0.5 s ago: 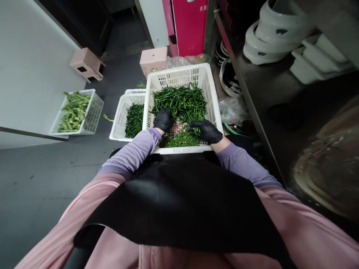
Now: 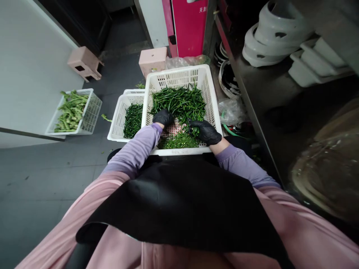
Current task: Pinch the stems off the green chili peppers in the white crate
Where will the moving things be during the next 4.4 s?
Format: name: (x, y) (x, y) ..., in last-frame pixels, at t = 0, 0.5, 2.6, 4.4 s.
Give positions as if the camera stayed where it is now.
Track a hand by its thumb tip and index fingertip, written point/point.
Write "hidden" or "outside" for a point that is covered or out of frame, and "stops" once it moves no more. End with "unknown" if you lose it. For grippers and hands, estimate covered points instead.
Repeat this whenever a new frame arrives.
right hand: (189, 131)/(187, 127) (192, 135)/(187, 127) (192, 120)/(190, 121) (169, 104)/(170, 101)

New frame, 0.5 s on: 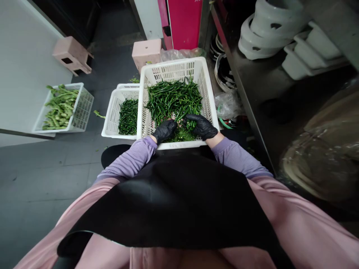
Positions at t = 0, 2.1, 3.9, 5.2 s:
bunch of green chili peppers: hidden hidden (165, 96) (170, 125)
right hand: (189, 129)/(184, 120) (189, 114)/(187, 115) (166, 99)/(166, 96) (159, 128)/(164, 120)

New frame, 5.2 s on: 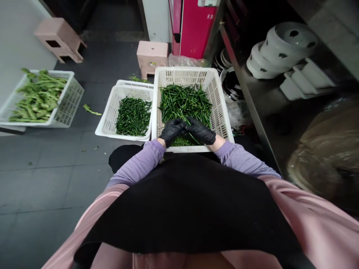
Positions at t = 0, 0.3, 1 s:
right hand: (179, 129)/(181, 122) (181, 129)/(183, 127) (182, 131)/(183, 131)

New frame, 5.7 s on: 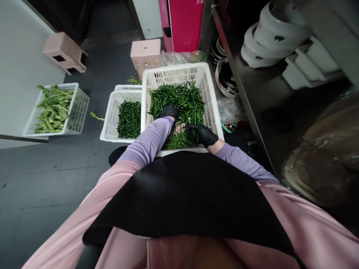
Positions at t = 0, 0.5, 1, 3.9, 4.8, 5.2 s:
bunch of green chili peppers: (192, 134) (190, 132) (189, 137) (188, 127) (185, 135) (190, 128)
left hand: (183, 107)/(177, 109) (183, 131)/(181, 133) (178, 124)/(176, 131) (177, 130)/(168, 133) (177, 133)/(176, 133) (173, 130)/(168, 134)
right hand: (184, 125)/(187, 127) (182, 125)/(182, 122) (178, 130)/(182, 129) (183, 117)/(183, 116) (173, 124)/(178, 123) (185, 123)/(186, 120)

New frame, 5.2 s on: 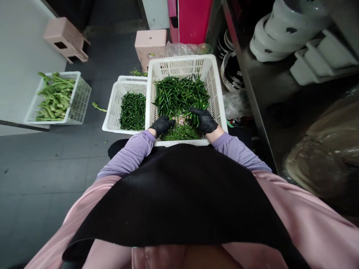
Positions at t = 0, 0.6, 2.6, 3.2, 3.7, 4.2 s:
bunch of green chili peppers: (194, 119) (189, 113) (191, 134) (191, 130) (193, 131) (194, 130)
left hand: (177, 121)/(171, 125) (183, 117)/(177, 124) (180, 131)/(179, 132) (180, 122)/(179, 119) (176, 118)/(178, 115) (172, 119)/(173, 120)
right hand: (189, 114)/(190, 111) (180, 114)/(186, 110) (189, 134)/(187, 133) (184, 130)/(185, 130) (187, 128)/(189, 130) (190, 131)/(192, 128)

